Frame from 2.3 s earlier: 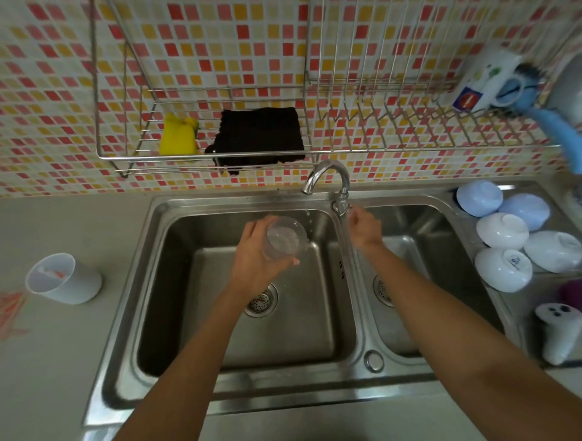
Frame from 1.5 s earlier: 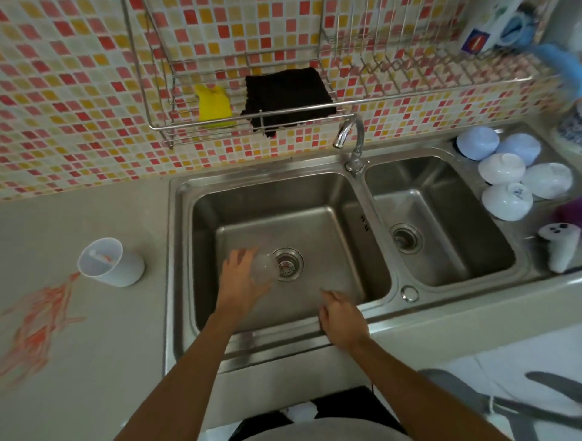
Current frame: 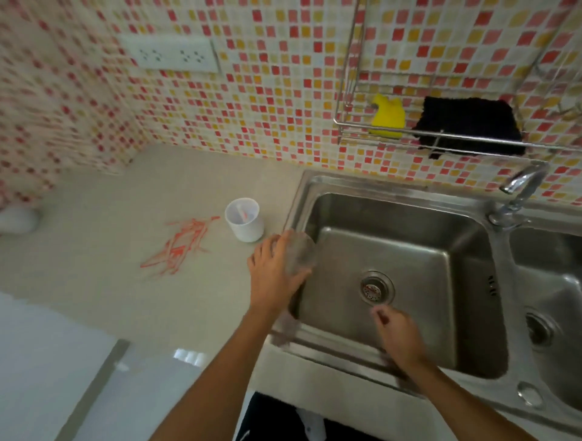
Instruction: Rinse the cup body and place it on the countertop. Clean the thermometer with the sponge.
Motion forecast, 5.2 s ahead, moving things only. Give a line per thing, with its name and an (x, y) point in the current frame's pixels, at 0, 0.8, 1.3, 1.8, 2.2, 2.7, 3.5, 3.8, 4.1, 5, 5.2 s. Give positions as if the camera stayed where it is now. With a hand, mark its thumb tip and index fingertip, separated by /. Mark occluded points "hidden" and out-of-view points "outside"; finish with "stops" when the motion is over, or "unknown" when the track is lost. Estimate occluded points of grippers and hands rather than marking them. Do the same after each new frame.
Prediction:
clear plastic cup body: (298, 252) (215, 260) stops
white thermometer stick: (243, 214) (243, 214) (237, 214) (234, 207) (233, 169) (284, 172) (380, 192) (390, 188) (389, 189) (405, 198) (405, 197)
yellow and green sponge: (388, 116) (388, 116) (388, 116) (388, 116) (388, 116) (374, 102) (392, 180) (408, 184) (405, 185) (418, 195) (413, 195)
left hand: (312, 266)/(291, 231) (229, 271)/(205, 243) (230, 210)/(241, 201) (223, 210)/(230, 204) (220, 162)/(225, 155) (271, 171)/(272, 162) (384, 194)/(381, 189) (391, 189)/(384, 183) (395, 192)/(389, 188) (401, 200)/(397, 198) (404, 197)/(399, 194)
right hand: (374, 315)/(371, 317) (241, 235)/(259, 211) (221, 225)/(246, 197) (220, 222)/(246, 196) (273, 155)/(279, 142) (372, 107)/(383, 100) (392, 196)/(392, 169) (405, 190)/(406, 171) (405, 196)/(407, 175) (414, 208)/(414, 185) (416, 206)/(416, 192)

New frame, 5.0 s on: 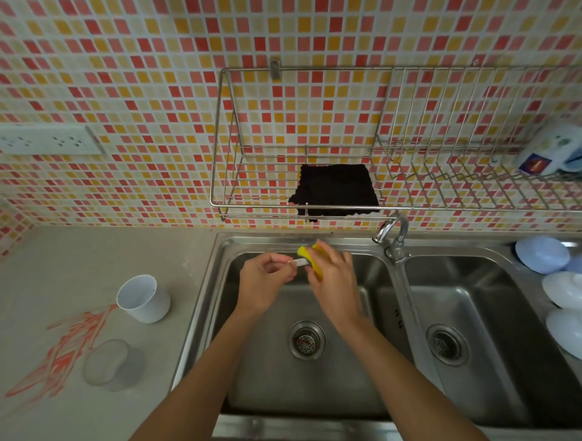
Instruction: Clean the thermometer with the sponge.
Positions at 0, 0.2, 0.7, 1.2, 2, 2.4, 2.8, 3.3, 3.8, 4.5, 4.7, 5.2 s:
white thermometer stick: (299, 262) (298, 262) (302, 255) (298, 260) (300, 253) (301, 252) (301, 255) (286, 259) (308, 276) (371, 265) (379, 263) (382, 259)
yellow and green sponge: (310, 256) (306, 257) (309, 245) (308, 258) (313, 249) (311, 242) (319, 248) (299, 258) (330, 283) (399, 263) stops
left hand: (294, 265)/(291, 263) (295, 263)/(291, 260) (296, 260)/(295, 255) (295, 262)/(295, 252) (291, 252)/(291, 258) (296, 258)/(295, 251) (294, 260)/(291, 252) (288, 264)/(287, 259) (291, 272)/(292, 271) (364, 260)/(363, 254) (371, 259)/(368, 254) (374, 255)/(373, 248)
right hand: (309, 270)/(304, 249) (311, 268)/(307, 255) (317, 263)/(311, 242) (311, 274)/(309, 248) (317, 257)/(313, 247) (320, 256)/(313, 236) (321, 264)/(319, 241) (299, 277)/(299, 251) (336, 298)/(336, 274) (402, 265)/(399, 257) (401, 266)/(399, 251) (395, 267)/(397, 253)

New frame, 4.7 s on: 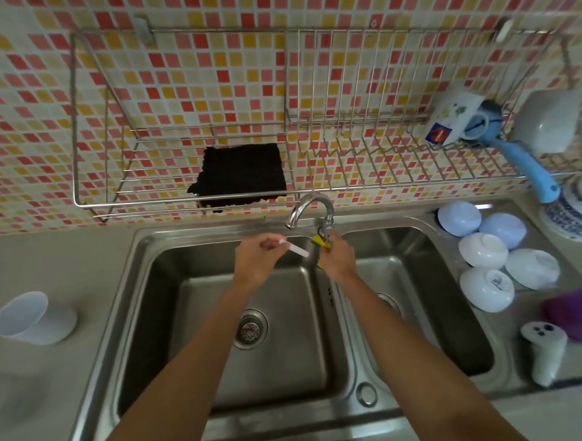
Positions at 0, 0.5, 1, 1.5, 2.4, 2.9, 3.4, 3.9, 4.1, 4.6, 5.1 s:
white thermometer stick: (296, 248) (299, 244) (285, 242) (295, 242) (223, 272) (233, 272) (218, 271) (222, 315) (213, 320) (164, 300) (68, 237)
yellow and green sponge: (320, 244) (317, 245) (334, 251) (329, 269) (294, 269) (318, 253) (323, 249) (282, 295) (286, 293) (252, 308) (160, 165)
left hand: (287, 245)/(285, 240) (291, 240)/(290, 233) (282, 232)/(283, 224) (281, 238)/(283, 227) (207, 269)/(205, 260) (218, 268)/(217, 260) (207, 274)/(206, 268) (224, 313)/(222, 311) (211, 316)/(209, 315) (154, 290)/(154, 291) (47, 222)/(57, 223)
right hand: (325, 247)/(324, 232) (319, 249)/(323, 234) (341, 256)/(342, 242) (331, 258)/(331, 244) (287, 249)/(279, 255) (314, 235)/(309, 237) (318, 244)/(317, 238) (281, 298)/(280, 296) (282, 303)/(281, 302) (236, 296)/(239, 295) (123, 149)/(137, 149)

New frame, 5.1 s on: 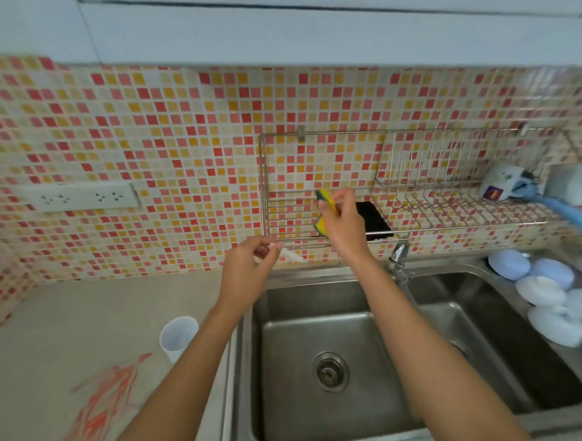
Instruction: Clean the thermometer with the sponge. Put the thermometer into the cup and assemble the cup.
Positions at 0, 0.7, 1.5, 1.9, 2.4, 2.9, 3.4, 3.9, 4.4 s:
clear plastic cup body: (165, 407) (165, 407) (165, 407) (165, 407) (165, 407) (160, 409) (173, 375) hidden hidden
white cylindrical cup cover: (179, 337) (179, 337) (180, 338) (181, 338) (184, 337) (215, 365) (206, 361) (159, 371) (166, 371)
white thermometer stick: (288, 254) (231, 244) (170, 334) (171, 337) (176, 338) (202, 340) (175, 366) hidden hidden
yellow and green sponge: (325, 211) (297, 215) (305, 218) stops
left hand: (279, 243)/(279, 245) (217, 235)/(216, 234) (167, 327)/(168, 325) (168, 327)/(168, 327) (171, 332)/(176, 322) (172, 437)/(151, 388) (189, 396)/(173, 359) (177, 395)/(149, 357) (170, 395)/(167, 362)
right hand: (323, 199)/(330, 199) (294, 211)/(295, 203) (168, 362)/(181, 325) (165, 358)/(183, 322) (161, 361)/(187, 321) (206, 376)/(225, 342) (197, 373)/(207, 336) (150, 388)/(152, 340) (145, 380)/(171, 342)

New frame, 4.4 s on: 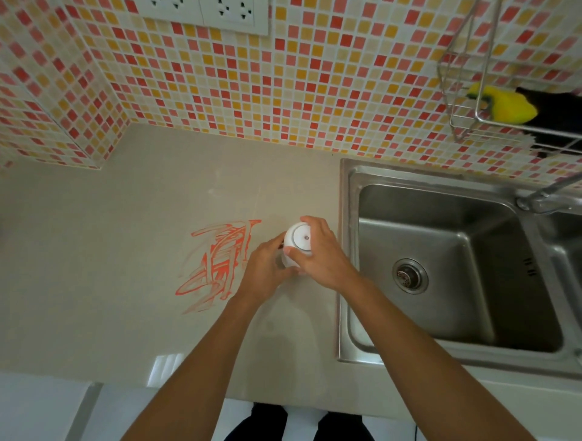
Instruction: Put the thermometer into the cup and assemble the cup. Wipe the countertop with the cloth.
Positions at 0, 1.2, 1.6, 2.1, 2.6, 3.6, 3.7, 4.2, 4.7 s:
white cylindrical cup cover: (298, 244) (311, 246) (311, 246) (311, 246) (311, 246) (228, 190) (192, 179) (121, 176) (108, 177)
black cloth: (554, 119) (541, 127) (531, 122) outside (382, 243) (261, 249) (262, 220) (224, 232) (223, 235)
left hand: (304, 267)/(299, 236) (544, 144)/(527, 94) (542, 147)/(524, 95) (488, 173)/(468, 120) (318, 252)/(287, 223) (255, 215)/(221, 177) (223, 205)/(188, 167) (156, 197)/(110, 165) (142, 198)/(93, 166)
right hand: (284, 248)/(302, 217) (537, 106)/(571, 99) (547, 121)/(555, 112) outside (403, 242)/(400, 230) (230, 251)/(225, 237) (240, 223)/(238, 207) (199, 239)/(198, 219) (192, 236)/(196, 215)

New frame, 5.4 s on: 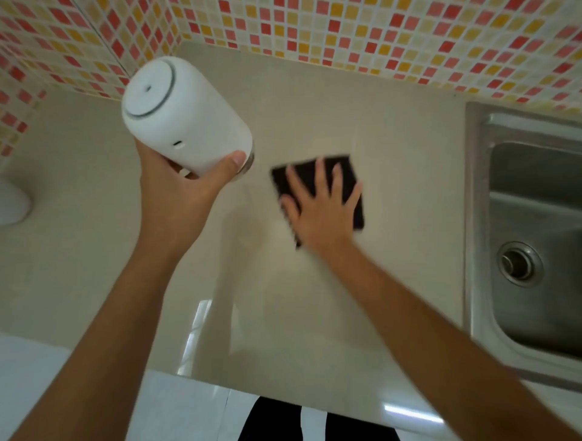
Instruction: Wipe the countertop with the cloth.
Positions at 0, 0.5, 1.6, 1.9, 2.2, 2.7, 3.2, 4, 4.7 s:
white cylindrical cup cover: (186, 116) (184, 122) (233, 115) (233, 93) (226, 121) (228, 105) (228, 79) (305, 138) (346, 175)
black cloth: (318, 197) (309, 312) (362, 180) (347, 313) (349, 154) (405, 152) (317, 222) (416, 210) (421, 334)
left hand: (237, 153)/(171, 109) (230, 162)/(169, 118) (273, 157)/(218, 107) (274, 133)/(213, 88) (267, 157)/(215, 107) (267, 136)/(221, 97) (271, 116)/(219, 72) (338, 170)/(289, 123) (373, 208)/(330, 156)
right hand: (289, 196)/(295, 168) (277, 323)/(284, 283) (335, 177)/(347, 153) (315, 317)/(328, 281) (323, 145)/(339, 123) (383, 142)/(396, 120) (290, 228)/(297, 200) (389, 214)/(396, 188) (385, 334)/(404, 300)

